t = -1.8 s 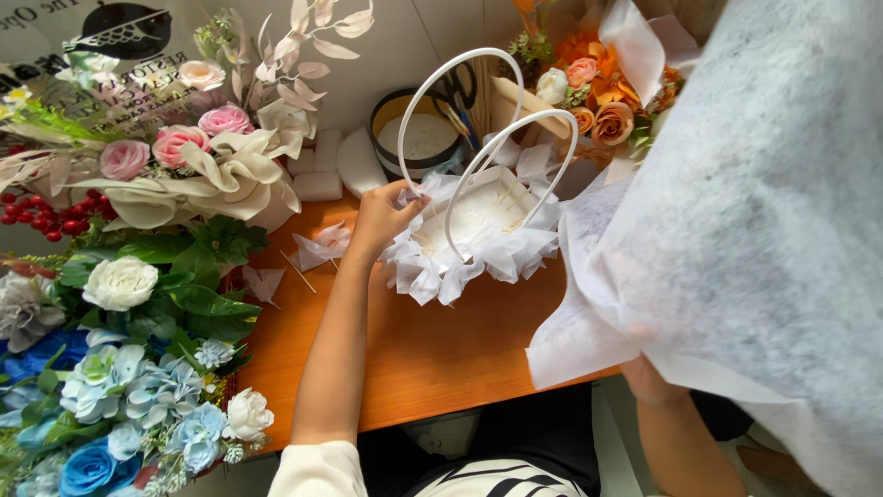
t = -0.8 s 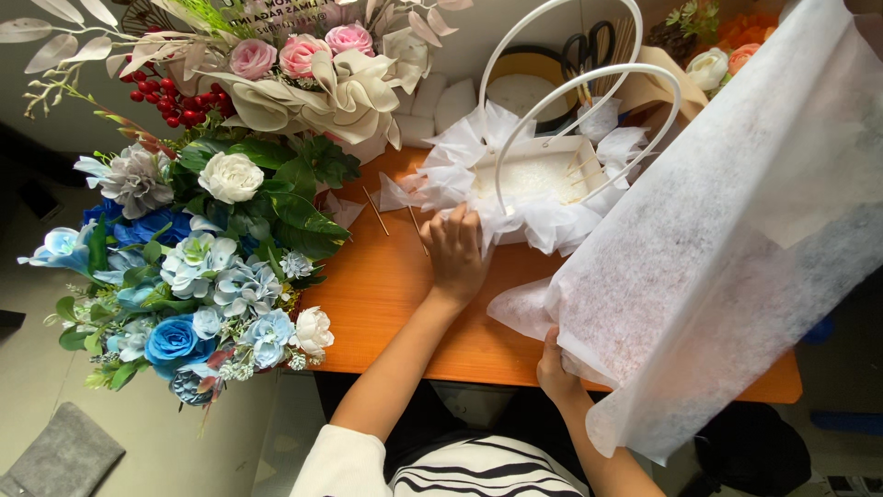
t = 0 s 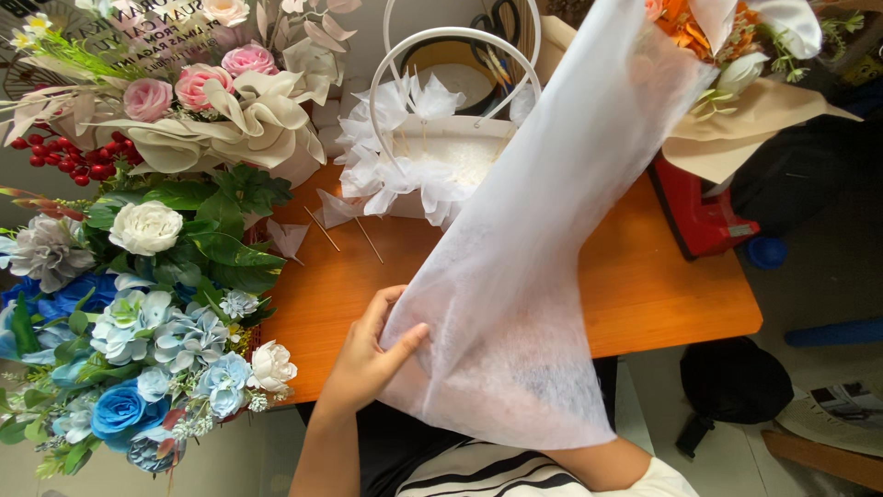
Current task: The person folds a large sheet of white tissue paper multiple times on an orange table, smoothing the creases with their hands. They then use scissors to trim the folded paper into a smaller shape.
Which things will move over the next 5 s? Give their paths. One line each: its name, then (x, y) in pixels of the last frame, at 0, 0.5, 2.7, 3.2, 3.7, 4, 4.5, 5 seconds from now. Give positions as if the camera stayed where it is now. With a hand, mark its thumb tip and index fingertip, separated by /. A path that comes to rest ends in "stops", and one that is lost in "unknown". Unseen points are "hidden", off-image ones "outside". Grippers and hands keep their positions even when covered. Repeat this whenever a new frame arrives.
white tissue paper sheet: (538, 242) (505, 280) (441, 275) (438, 358) (519, 314) (513, 323) (505, 317) (491, 284)
left hand: (428, 333)/(417, 290) (367, 293)/(357, 275) (10, 365)/(125, 331) outside/(94, 339) (262, 277)/(265, 256) (334, 268)/(324, 272) (344, 274)/(346, 279) (339, 228)/(340, 239)
right hand: (560, 324)/(565, 286) (640, 290)/(640, 266) unknown

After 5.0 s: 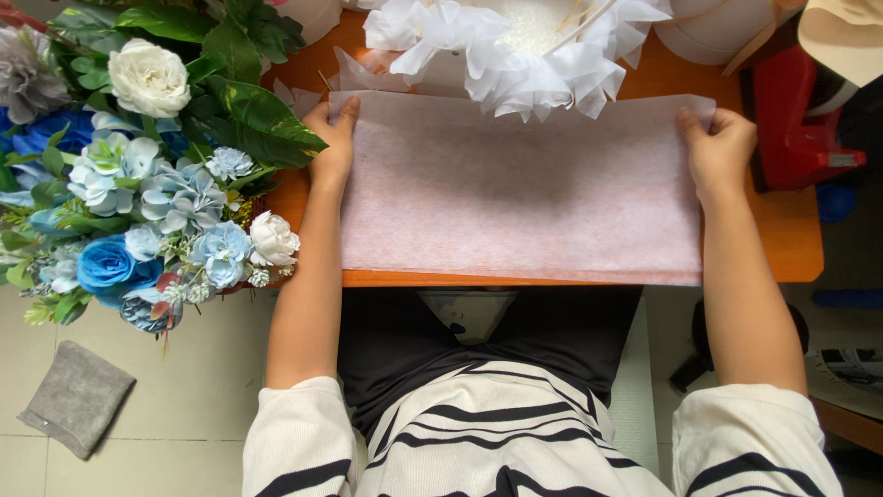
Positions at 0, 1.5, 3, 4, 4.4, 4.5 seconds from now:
left hand: (354, 96)/(354, 112) (340, 108)/(340, 109) (342, 131)/(339, 125) (333, 143)/(324, 139) (337, 124)/(328, 125) (335, 123)/(327, 121)
right hand: (682, 110)/(684, 121) (657, 122)/(658, 103) (655, 172)/(664, 120) (671, 245)/(668, 212) (666, 137)/(672, 112) (662, 132)/(663, 109)

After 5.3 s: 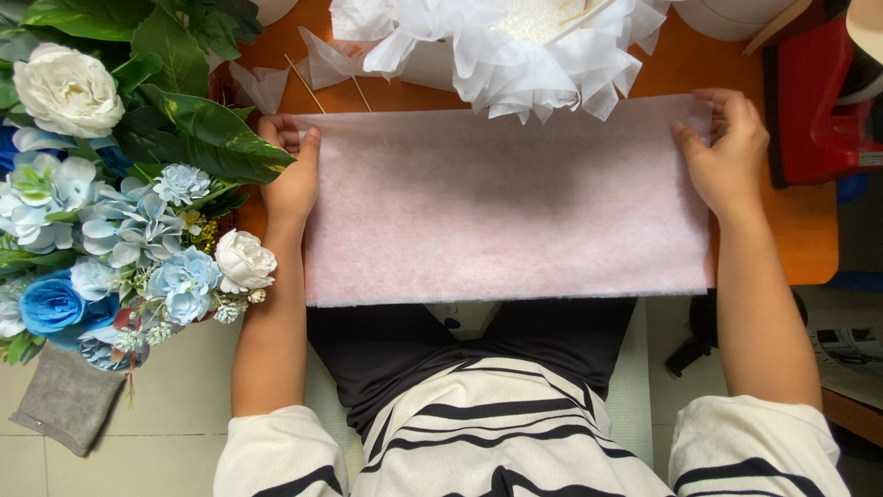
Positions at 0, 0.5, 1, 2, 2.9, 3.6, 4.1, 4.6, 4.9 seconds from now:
left hand: (311, 131)/(294, 124) (447, 200)/(438, 152) (449, 197)/(432, 146) (327, 238)/(314, 235) (314, 236)/(292, 227) (314, 233)/(302, 227) (376, 231)/(352, 200) (475, 203)/(462, 144) (420, 174)/(403, 121)
right hand: (680, 127)/(695, 100) (575, 180)/(580, 142) (539, 190)/(557, 131) (683, 222)/(708, 219) (695, 204)/(723, 204) (694, 209)/(718, 207) (648, 199)/(674, 176) (502, 189)/(504, 139) (566, 164)/(590, 115)

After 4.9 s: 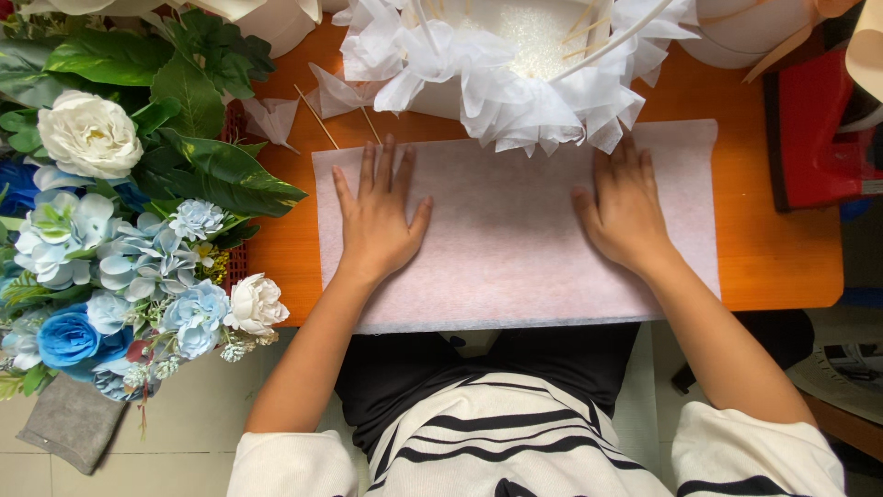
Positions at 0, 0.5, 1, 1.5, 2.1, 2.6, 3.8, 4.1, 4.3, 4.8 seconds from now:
white tissue paper sheet: (516, 229) (522, 237) (530, 243) (518, 265) (510, 244) stops
left hand: (430, 201)/(412, 150) (400, 176)/(400, 156) (370, 245)/(387, 235) (377, 302)/(383, 297) (358, 293)/(368, 278) (370, 302)/(339, 271) (493, 269)/(500, 217) stops
right hand: (573, 191)/(596, 143) (634, 154)/(640, 138) (687, 221)/(673, 210) (644, 290)/(638, 276) (637, 278)/(628, 261) (640, 285)/(626, 268) (675, 276)/(677, 264) (617, 249)/(611, 232) (565, 232)/(564, 211) (509, 242)/(505, 204)

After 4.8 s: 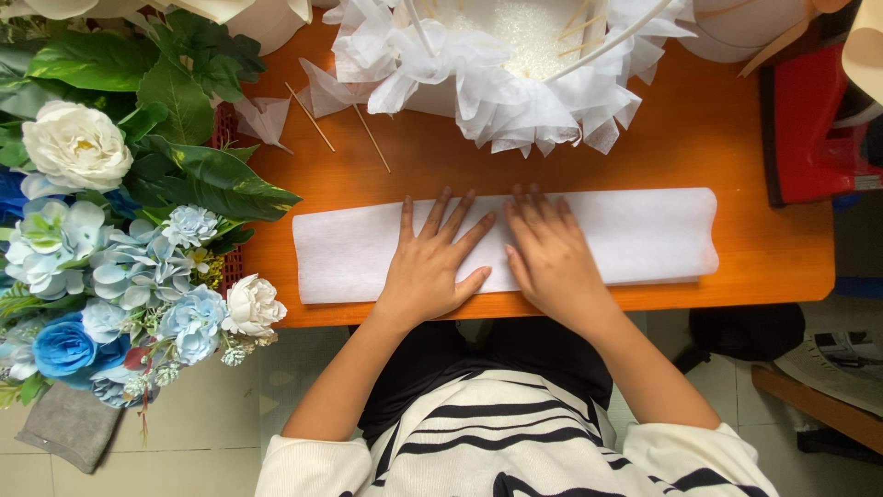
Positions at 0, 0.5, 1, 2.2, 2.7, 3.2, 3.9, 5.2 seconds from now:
left hand: (490, 269)/(495, 216) (483, 258)/(480, 203) (485, 259)/(482, 201) (438, 256)/(444, 209) (366, 246)/(368, 200) (347, 242)/(304, 205) (404, 242)/(393, 196) (328, 265)/(316, 243)
right hand: (506, 243)/(502, 205) (490, 237)/(487, 197) (491, 237)/(487, 197) (523, 243)/(527, 196) (608, 229)/(631, 181) (624, 226)/(671, 177) (580, 224)/(592, 180) (406, 229)/(414, 185)

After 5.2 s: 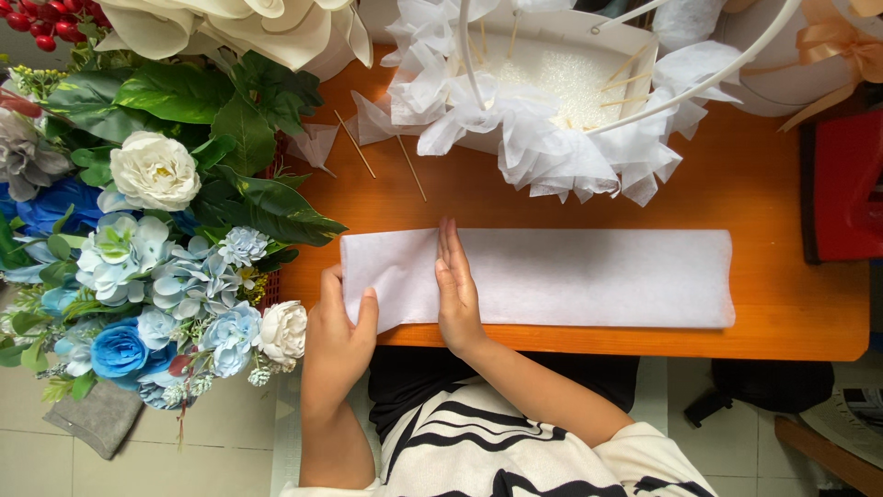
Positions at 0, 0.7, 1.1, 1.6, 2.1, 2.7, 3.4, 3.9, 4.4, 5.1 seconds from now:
white tissue paper sheet: (538, 277) (596, 281) (600, 275) (585, 272) (580, 269) (586, 268) (583, 267) stops
left hand: (368, 295)/(357, 272) (523, 296)/(527, 250) (528, 293)/(532, 253) (466, 310)/(473, 258) (432, 311)/(456, 254) (433, 308)/(454, 255) (490, 276)/(492, 234) (492, 283)/(485, 233) (497, 288)/(485, 233) (451, 280)/(448, 233)
right hand: (442, 264)/(452, 222) (555, 254)/(537, 231) (543, 266)/(538, 240) (525, 270)/(534, 234) (521, 268)/(522, 245) (533, 264)/(530, 239) (532, 267)/(517, 238) (532, 266)/(511, 234) (528, 267)/(513, 236) (479, 289)/(489, 236)

